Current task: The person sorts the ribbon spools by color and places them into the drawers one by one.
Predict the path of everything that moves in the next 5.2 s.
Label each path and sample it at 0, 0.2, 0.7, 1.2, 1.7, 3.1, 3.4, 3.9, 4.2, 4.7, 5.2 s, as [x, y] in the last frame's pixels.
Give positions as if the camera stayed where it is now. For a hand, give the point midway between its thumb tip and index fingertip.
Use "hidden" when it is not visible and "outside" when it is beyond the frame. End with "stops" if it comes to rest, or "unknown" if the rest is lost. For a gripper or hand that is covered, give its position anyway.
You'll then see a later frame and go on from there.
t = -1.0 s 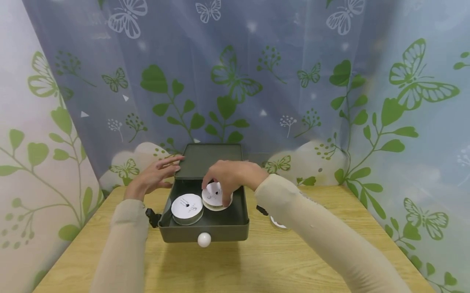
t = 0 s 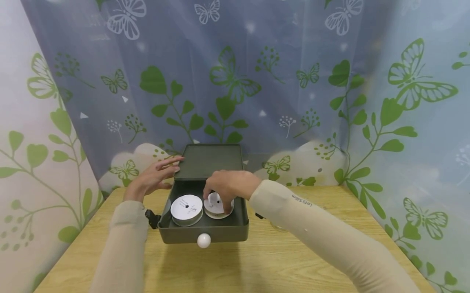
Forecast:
white ribbon spool with plain face: [218, 205] [219, 205] [220, 205] [220, 201] [221, 193] stops
white ribbon spool with brown holes: [281, 221] [281, 221] [281, 221] [281, 221] [281, 221] [281, 221] [281, 221] [281, 221] [281, 219] [280, 218] [279, 208]
right hand: [217, 203] [218, 203] [216, 204] [215, 198] [215, 190] [268, 193] [271, 202] [273, 211] [275, 217] [276, 220] [273, 209]

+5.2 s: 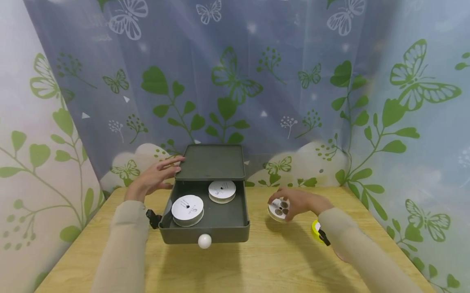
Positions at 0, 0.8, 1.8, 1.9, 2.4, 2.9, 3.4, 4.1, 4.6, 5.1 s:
white ribbon spool with brown holes: [280, 208] [276, 187] [246, 187] [242, 189] [229, 196] [226, 202] [226, 207] [226, 213] stops
right hand: [274, 210] [272, 188] [244, 189] [240, 191] [228, 198] [224, 203] [223, 208] [221, 209] [220, 202] [222, 199]

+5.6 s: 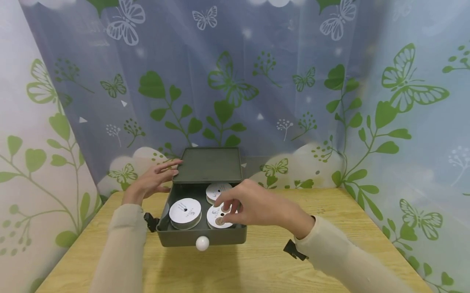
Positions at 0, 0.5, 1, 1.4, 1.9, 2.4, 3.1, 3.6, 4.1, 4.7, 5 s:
dark green drawer with white knob: [203, 225] [203, 225] [203, 225] [203, 224] [204, 224] [205, 222] [205, 211] [206, 204] [207, 199] stops
right hand: [220, 213] [217, 225] [211, 237] [208, 242] [207, 239] [205, 236] [205, 223] [205, 213] [207, 204] stops

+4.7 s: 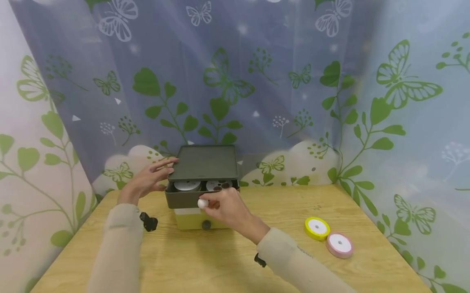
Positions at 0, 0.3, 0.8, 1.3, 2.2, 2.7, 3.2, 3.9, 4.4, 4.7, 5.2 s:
right hand: [203, 200] [203, 199] [202, 195] [203, 193] [203, 190] [206, 193] [208, 206] [204, 208] [204, 213] [204, 215] [204, 217]

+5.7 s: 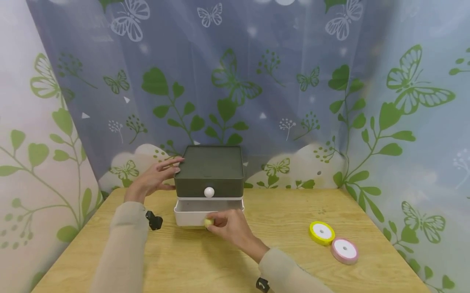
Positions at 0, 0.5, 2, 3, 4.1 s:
white drawer with yellow-green knob: [209, 212] [209, 212] [207, 222] [207, 226] [207, 228]
right hand: [209, 219] [209, 221] [208, 238] [209, 245] [218, 246]

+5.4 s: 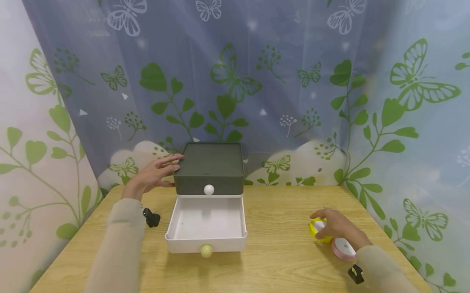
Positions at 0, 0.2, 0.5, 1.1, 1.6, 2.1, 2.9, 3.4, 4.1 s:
yellow ribbon spool: [321, 230] [322, 230] [319, 229] [305, 221] [291, 219] [276, 215] [246, 212] [229, 213] [214, 214]
right hand: [310, 223] [311, 224] [309, 223] [294, 218] [282, 213] [269, 210] [239, 209] [223, 211] [207, 214]

